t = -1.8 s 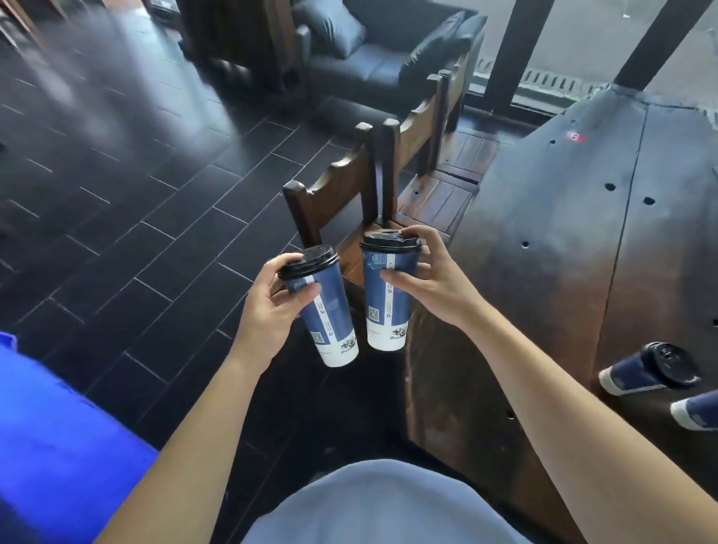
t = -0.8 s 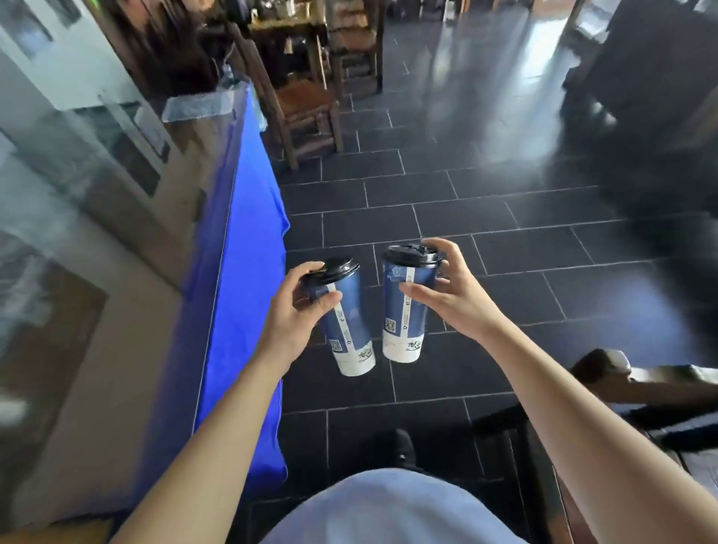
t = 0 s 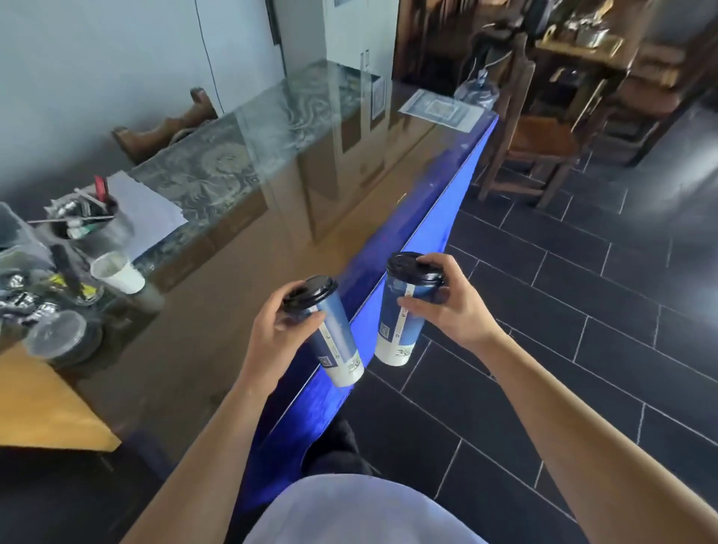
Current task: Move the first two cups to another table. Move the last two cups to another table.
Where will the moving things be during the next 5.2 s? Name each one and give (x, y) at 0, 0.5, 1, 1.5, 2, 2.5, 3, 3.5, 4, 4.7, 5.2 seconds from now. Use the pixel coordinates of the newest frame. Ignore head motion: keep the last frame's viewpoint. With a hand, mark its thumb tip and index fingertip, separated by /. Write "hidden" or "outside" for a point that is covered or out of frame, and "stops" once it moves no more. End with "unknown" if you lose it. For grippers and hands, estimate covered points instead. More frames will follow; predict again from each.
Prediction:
blue paper cup with black lid: (326, 331) (261, 269) (221, 252) (198, 254) (197, 263) (200, 267) (198, 263) (201, 265) (201, 265) hidden hidden
blue paper cup with black lid: (405, 308) (310, 238) (262, 212) (236, 210) (240, 228) (244, 227) (242, 224) (246, 226) (246, 226) hidden hidden
left hand: (319, 317)/(310, 288) (251, 260)/(234, 237) (218, 241)/(192, 230) (210, 258)/(181, 239) (211, 270)/(184, 252) (216, 274)/(189, 256) (217, 269)/(177, 254) (243, 294)/(211, 288) (200, 471)/(153, 491) outside unknown
right hand: (403, 304)/(417, 266) (303, 236)/(307, 198) (261, 216)/(247, 180) (243, 220)/(219, 190) (251, 240)/(227, 213) (260, 240)/(233, 212) (261, 233)/(230, 201) (275, 261)/(251, 241) (218, 399)/(185, 394) outside outside

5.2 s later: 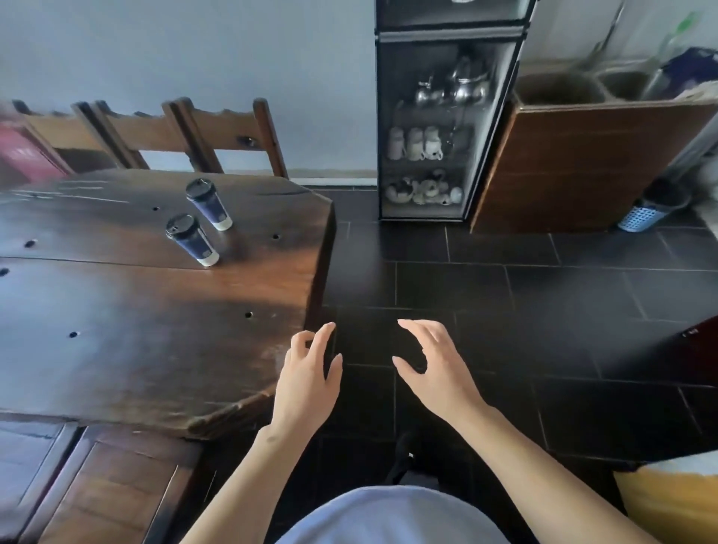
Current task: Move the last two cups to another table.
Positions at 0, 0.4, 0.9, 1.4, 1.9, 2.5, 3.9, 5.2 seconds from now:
blue paper cup with black lid: (192, 240) (192, 240) (192, 240) (192, 240) (192, 240) (192, 240) (173, 238) (216, 162)
blue paper cup with black lid: (209, 204) (209, 204) (209, 204) (209, 204) (209, 204) (209, 204) (193, 206) (223, 146)
left hand: (337, 357)/(329, 323) (367, 281)/(357, 252) (342, 229)/(330, 208) (291, 183)/(272, 171) (277, 194)/(254, 190) (221, 206)/(190, 204) (172, 231)/(148, 226) (197, 143)/(169, 151)
right hand: (397, 358)/(401, 321) (424, 280)/(427, 250) (396, 213)/(395, 190) (327, 159)/(318, 144) (290, 154)/(271, 145) (240, 171)/(222, 167) (191, 202)/(173, 192) (209, 130)/(182, 121)

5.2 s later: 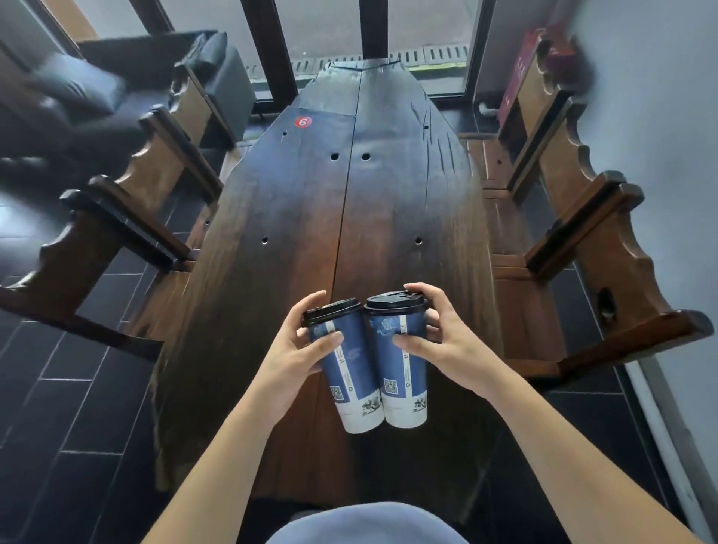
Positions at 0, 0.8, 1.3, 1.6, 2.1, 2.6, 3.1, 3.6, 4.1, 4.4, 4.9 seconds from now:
blue paper cup with black lid: (347, 365) (157, 472) outside outside outside outside outside outside outside outside outside
blue paper cup with black lid: (399, 359) (228, 422) outside outside outside outside outside outside outside outside outside
left hand: (343, 339)/(330, 298) (130, 447)/(103, 403) outside outside outside outside outside outside outside outside outside
right hand: (395, 342)/(404, 290) (206, 416)/(206, 360) outside outside outside outside outside outside outside outside outside

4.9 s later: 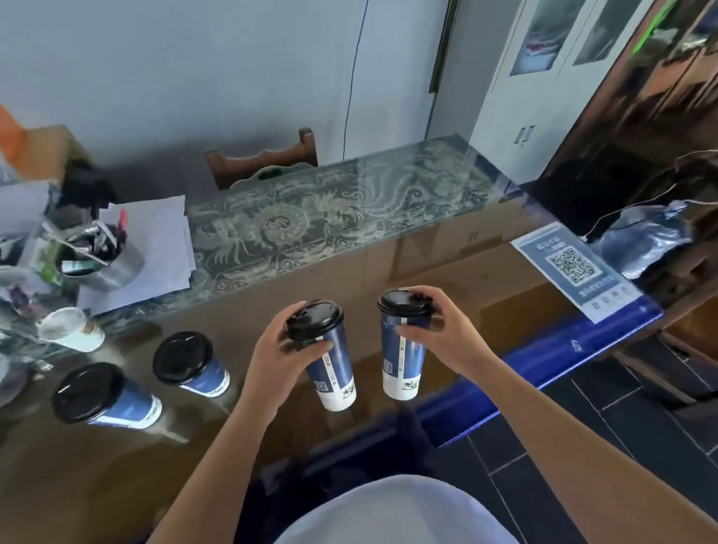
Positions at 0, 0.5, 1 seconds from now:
blue paper cup with black lid: (325, 354) (308, 317) (292, 310)
blue paper cup with black lid: (404, 343) (367, 290) (343, 281)
left hand: (328, 348)/(312, 308) (318, 324)/(297, 292) (307, 328)/(293, 290)
right hand: (398, 329)/(407, 293) (363, 294)/(362, 260) (346, 301)/(342, 268)

